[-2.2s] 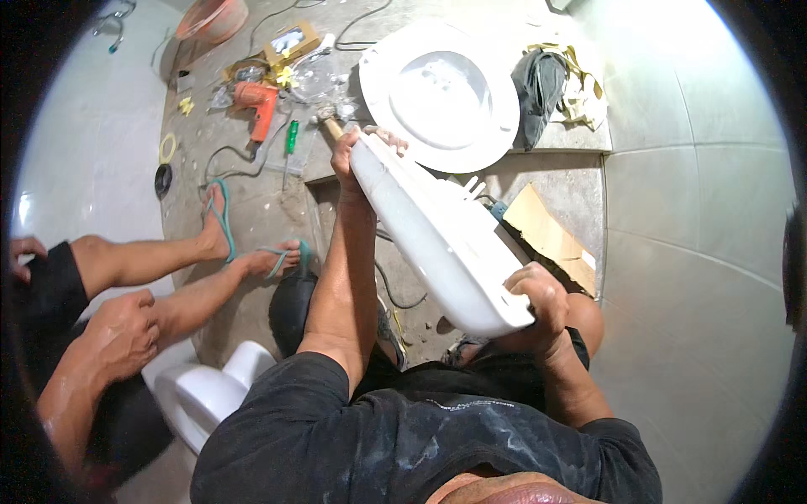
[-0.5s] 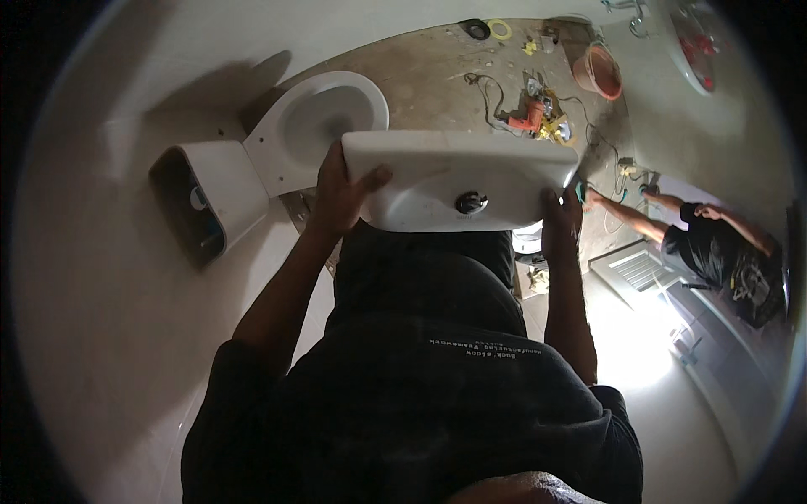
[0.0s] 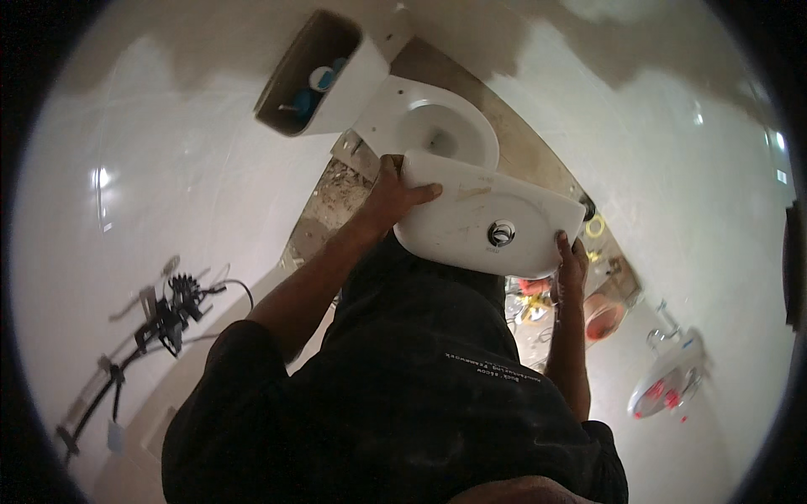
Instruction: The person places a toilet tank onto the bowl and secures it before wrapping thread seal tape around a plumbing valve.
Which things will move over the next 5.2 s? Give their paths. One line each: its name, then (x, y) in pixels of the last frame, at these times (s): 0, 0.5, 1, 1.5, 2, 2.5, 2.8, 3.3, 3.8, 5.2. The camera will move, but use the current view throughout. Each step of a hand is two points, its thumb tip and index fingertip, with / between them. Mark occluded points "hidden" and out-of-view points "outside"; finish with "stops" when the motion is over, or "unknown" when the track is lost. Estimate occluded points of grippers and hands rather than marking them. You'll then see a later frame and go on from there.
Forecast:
white toilet tank lid with chrome flush button: (489, 217) (338, 99) (286, 76) (295, 71) (303, 68) (295, 72) (294, 68) (290, 74) stops
left hand: (439, 185)/(407, 158) (315, 144)/(304, 139) (282, 115)/(283, 120) (285, 108)/(285, 115) (290, 106)/(288, 115) (289, 106)/(283, 120) (295, 95)/(285, 111) (297, 97)/(286, 116) stops
right hand: (561, 234)/(557, 230) (425, 54)/(450, 45) (337, 27)/(358, 18) (347, 27)/(365, 19) (354, 24)/(373, 16) (342, 27)/(360, 17) (348, 30)/(361, 3) (320, 64)/(338, 48) (325, 64)/(333, 41) (330, 65)/(341, 40)

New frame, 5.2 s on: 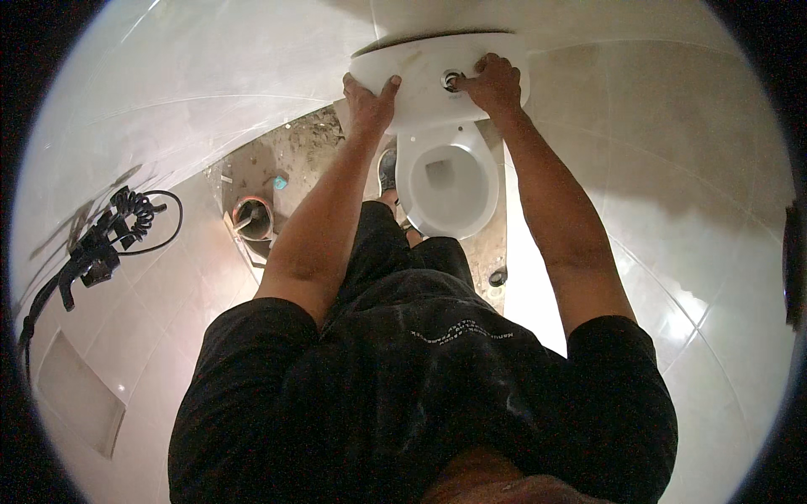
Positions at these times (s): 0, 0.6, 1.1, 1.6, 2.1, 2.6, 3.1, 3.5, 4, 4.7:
white toilet tank lid with chrome flush button: (438, 81) (438, 79) (442, 79) (439, 50) stops
left hand: (398, 80)/(352, 71) (399, 82)/(350, 73) (402, 79)/(352, 71) (349, 266)/(348, 259) (428, 349)/(425, 350) (430, 331)/(430, 328) (427, 337)/(430, 334) (427, 332)/(432, 330) (411, 331)/(411, 328) (360, 337)/(360, 337)
right hand: (453, 82)/(483, 69) (452, 84)/(481, 66) (457, 83)/(480, 68) (446, 69)/(467, 58) (449, 64)/(470, 50) (455, 43)/(474, 42) (448, 50)/(467, 47) (460, 48)/(475, 43) (525, 198)/(531, 196) (507, 239)/(511, 232)

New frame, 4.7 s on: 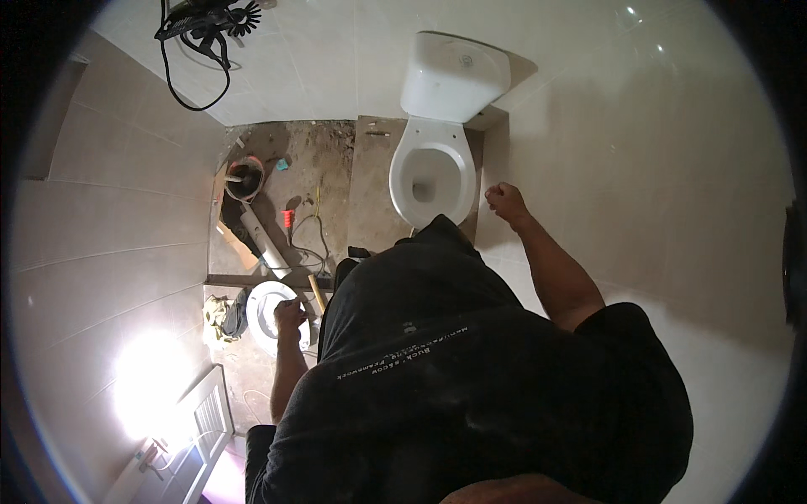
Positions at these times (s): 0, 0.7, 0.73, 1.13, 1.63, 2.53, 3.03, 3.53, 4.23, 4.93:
green-handled screwdriver: (351, 313) (351, 313) (351, 313) (351, 313) (351, 313) (351, 313) (351, 313) (351, 313) (351, 313) (366, 244)
left hand: (299, 297)/(299, 300) (284, 310)/(288, 319) (284, 305)/(289, 314) (305, 318)/(308, 321) (382, 271)/(373, 276) (427, 217)/(403, 212) (433, 221)/(407, 214) (393, 234)/(396, 241) (367, 308)/(368, 312) (369, 245)/(365, 241)
right hand: (487, 195)/(490, 196) (457, 232)/(460, 232) (459, 232)/(462, 233) (464, 243)/(467, 245) (472, 204)/(477, 204) (472, 172)/(485, 161) (480, 174)/(491, 161) (380, 185)/(386, 184) (391, 251)/(391, 250) (361, 234)/(354, 228)

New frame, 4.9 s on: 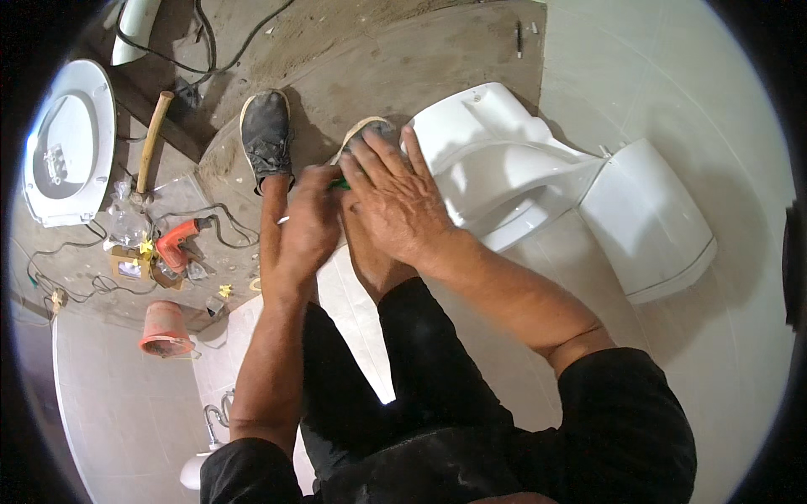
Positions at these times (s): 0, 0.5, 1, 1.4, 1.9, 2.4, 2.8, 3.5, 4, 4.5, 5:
green-handled screwdriver: (330, 189) (506, 106) (492, 110) (492, 109) (494, 108) (484, 103) (491, 108) (489, 106) (491, 104) (492, 106) (486, 105)
left hand: (332, 194)/(331, 173) (415, 216)/(407, 195) (464, 235)/(449, 189) (464, 235)/(450, 189) (462, 234)/(449, 189) (461, 232)/(446, 191) (459, 229)/(445, 189) (456, 230)/(444, 190) (461, 228)/(444, 190) stops
right hand: (359, 194)/(354, 156) (513, 116)/(515, 118) (499, 119)/(502, 122) (499, 119)/(503, 121) (498, 118)/(501, 121) (488, 118)/(492, 119) stops

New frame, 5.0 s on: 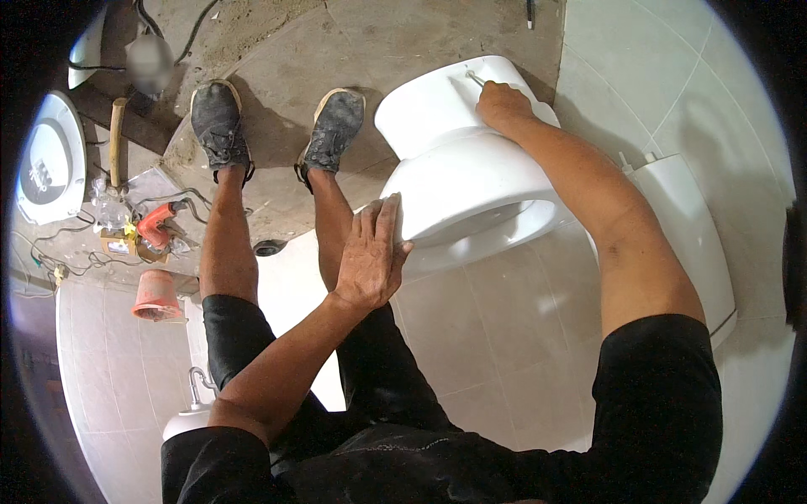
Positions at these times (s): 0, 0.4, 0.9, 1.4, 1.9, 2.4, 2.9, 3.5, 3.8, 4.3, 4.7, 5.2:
green-handled screwdriver: (480, 84) (480, 88) (514, 64) (434, 301) (344, 246) (352, 239) (350, 237) (390, 267) (411, 271) (414, 277) (407, 269) (424, 297)
left hand: (412, 239)/(394, 197) (414, 243)/(394, 197) (331, 204)/(324, 191) (399, 204)/(397, 168) (461, 177)/(503, 144) (462, 183)/(486, 146) (459, 181)/(482, 145) (451, 175)/(478, 136) (451, 181)/(483, 138) (446, 177)/(486, 135) (453, 189)/(492, 151) (366, 230)/(342, 190)
right hand: (490, 99)/(493, 100) (491, 98)/(491, 102) (509, 92)/(523, 80) (435, 295)/(431, 290) (339, 251)/(342, 242) (352, 249)/(348, 238) (350, 245)/(345, 236) (398, 257)/(389, 241) (419, 265)/(415, 247) (419, 266)/(421, 252) (409, 260)/(410, 248) (415, 301)/(423, 286)

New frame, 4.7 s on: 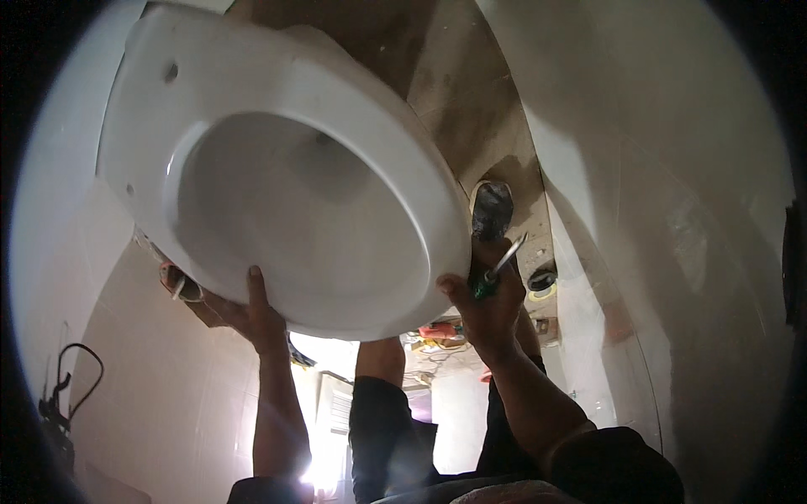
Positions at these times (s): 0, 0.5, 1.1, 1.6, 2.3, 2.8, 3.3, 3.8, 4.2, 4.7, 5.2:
white ceramic toilet: (288, 189) (309, 209) stops
green-handled screwdriver: (493, 275) (454, 344) (356, 363) (343, 379) (440, 353) (417, 341) (385, 397) (371, 387) (365, 380) (357, 379) (342, 382)
small metal screw: hidden hidden hidden hidden hidden (387, 346) (244, 245) (283, 63) (280, 46) (286, 31) (279, 59)
left hand: (256, 271)/(206, 270) (313, 327)/(298, 313) (344, 363)/(358, 356) (332, 378)/(329, 367) (431, 350)/(435, 348) (415, 340)/(414, 340) (374, 383)/(376, 378) (364, 370)/(367, 366) (359, 366)/(363, 361) (351, 364)/(354, 359) (337, 366)/(341, 361)
right hand: (442, 280)/(465, 244) (437, 359)/(449, 321) (365, 386)/(364, 370) (319, 387)/(317, 376) (382, 346)/(384, 345) (385, 344)/(384, 347) (258, 246)/(251, 237) (281, 68)/(274, 54) (283, 52)/(274, 34) (289, 36)/(280, 25) (288, 64)/(279, 54)

